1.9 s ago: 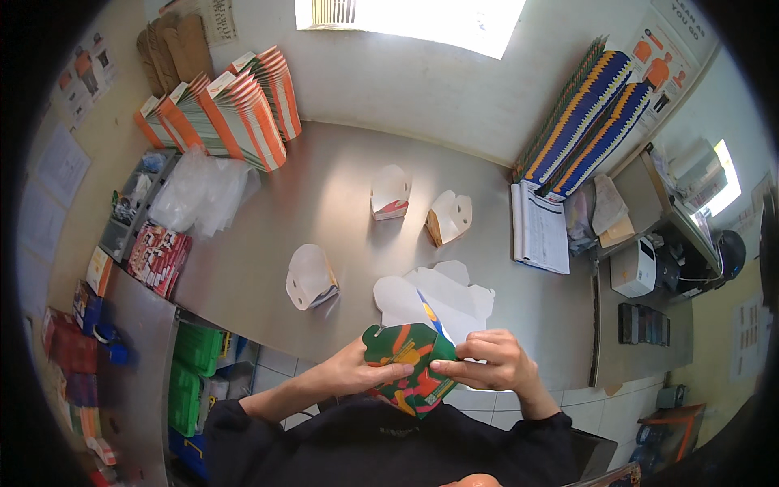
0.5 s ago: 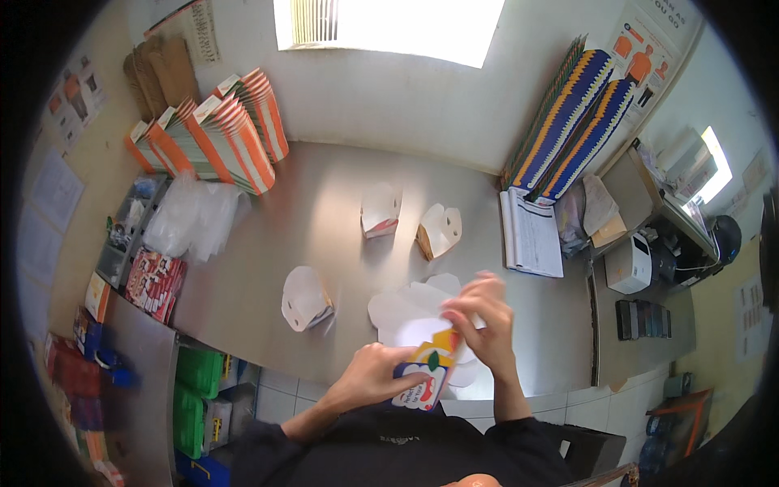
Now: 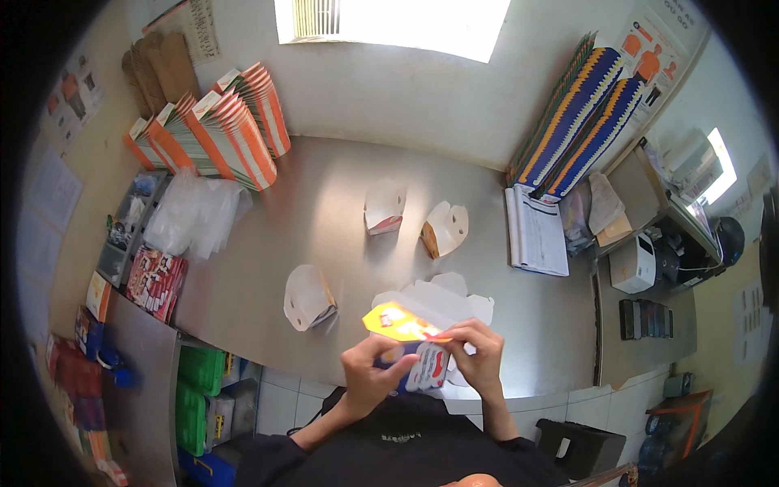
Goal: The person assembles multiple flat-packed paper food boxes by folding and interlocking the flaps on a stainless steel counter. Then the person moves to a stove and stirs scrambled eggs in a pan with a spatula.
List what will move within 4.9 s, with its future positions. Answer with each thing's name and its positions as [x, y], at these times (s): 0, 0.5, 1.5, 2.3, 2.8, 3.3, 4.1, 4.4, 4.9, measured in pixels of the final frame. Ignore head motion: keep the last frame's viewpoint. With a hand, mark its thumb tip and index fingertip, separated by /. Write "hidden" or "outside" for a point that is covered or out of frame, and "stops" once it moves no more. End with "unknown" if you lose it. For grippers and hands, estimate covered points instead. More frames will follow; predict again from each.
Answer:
colorful printed paper food box: [411, 348] [386, 311] [433, 373] [416, 391] [397, 391] [364, 272] hidden hidden hidden
left hand: [414, 355]/[401, 344] [395, 330]/[392, 314] [424, 372]/[414, 348] [409, 388]/[415, 372] [408, 383]/[406, 371] [385, 291]/[383, 266] [555, 469]/[569, 459] outside [630, 482]/[631, 481]
right hand: [443, 342]/[442, 334] [414, 332]/[422, 332] [433, 328]/[444, 324] [448, 388]/[438, 382] [425, 400]/[421, 380] [464, 396]/[489, 374] outside outside outside

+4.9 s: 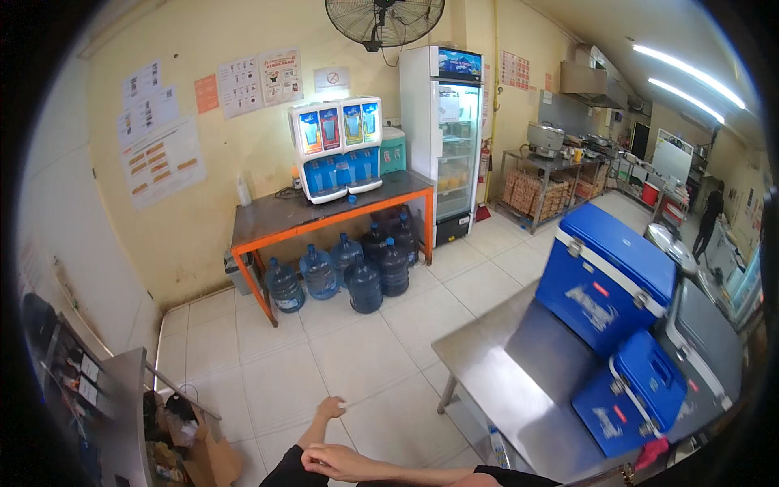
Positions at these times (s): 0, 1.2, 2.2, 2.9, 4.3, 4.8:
left hand: [345, 411]/[345, 402] [431, 204]/[430, 203] [540, 125]/[542, 124] [575, 182]/[576, 183] [589, 156]/[587, 156] [583, 145]/[584, 146]
right hand: [307, 473]/[310, 467] [422, 197]/[419, 199] [549, 222]/[550, 226] [590, 208]/[590, 210] [584, 145]/[584, 143] [581, 137]/[580, 136]

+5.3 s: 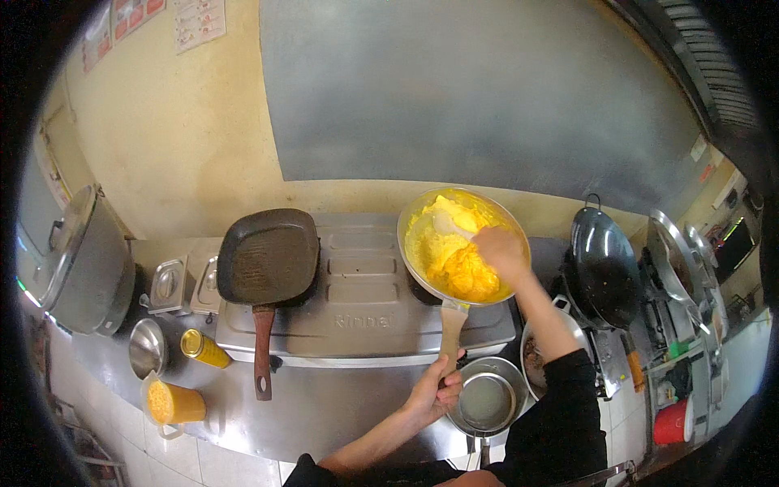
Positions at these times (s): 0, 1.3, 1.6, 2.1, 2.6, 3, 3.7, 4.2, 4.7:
white spatula: [458, 229] [476, 272] [495, 295] [482, 253] [488, 228] [509, 228] [516, 256] [485, 231] [473, 300]
left hand: [443, 354]/[461, 354] [438, 358]/[457, 360] [442, 359]/[461, 362] [443, 355]/[452, 373] [445, 353]/[462, 357] [443, 359]/[460, 368] [441, 361]/[457, 370] [447, 359]/[463, 362] [449, 360]/[462, 364]
right hand: [477, 246]/[481, 251] [498, 269]/[505, 270] [524, 300]/[526, 299] [507, 266]/[511, 263] [508, 241]/[506, 240] [534, 240]/[529, 229] [559, 268]/[546, 259] [502, 226]/[513, 231] [506, 296]/[506, 293]

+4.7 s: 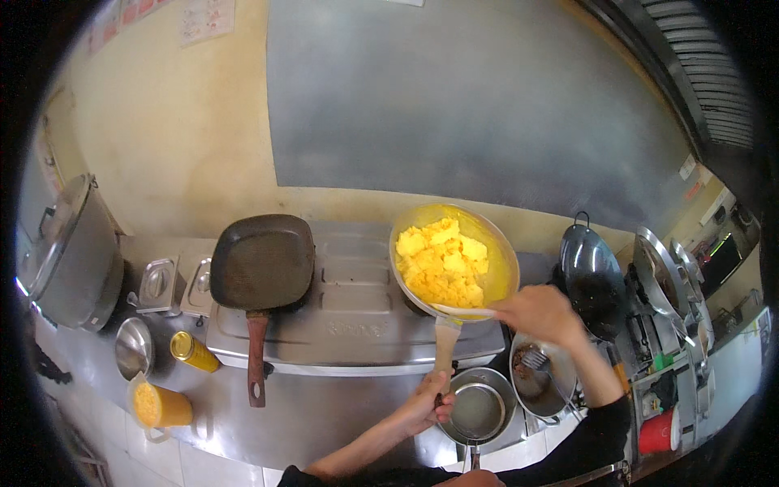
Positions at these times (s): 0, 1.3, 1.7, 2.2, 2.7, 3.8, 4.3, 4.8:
white spatula: [466, 312] [467, 243] [473, 285] [480, 245] [491, 293] [491, 238] [423, 236] [504, 283]
left hand: [442, 369]/[454, 374] [431, 365]/[442, 370] [438, 366]/[442, 376] [438, 364]/[445, 374] [446, 366]/[457, 370] [435, 361]/[446, 368] [423, 370]/[427, 373] [442, 366]/[447, 376]
right hand: [498, 308]/[498, 306] [491, 244]/[495, 244] [512, 294]/[509, 290] [504, 245]/[510, 246] [509, 294]/[516, 291] [522, 250]/[522, 248] [464, 223]/[452, 218] [552, 284]/[540, 276]

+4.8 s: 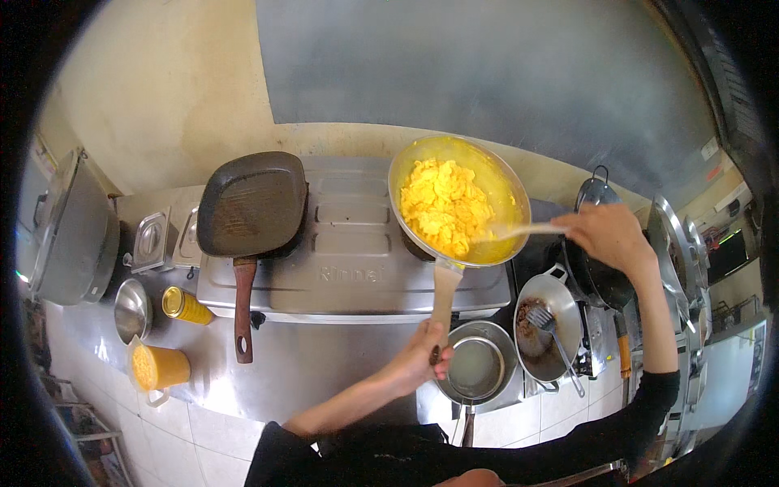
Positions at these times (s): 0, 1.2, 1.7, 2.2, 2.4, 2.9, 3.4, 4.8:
white spatula: [515, 231] [422, 193] [495, 206] [445, 211] [484, 182] [490, 260] [481, 195] [457, 174]
right hand: [568, 240]/[555, 229] [447, 222]/[450, 224] [512, 220]/[514, 217] [471, 229]/[475, 230] [505, 180]/[511, 182] [520, 259]/[520, 258] [503, 210]/[507, 208] [478, 197]/[484, 198]

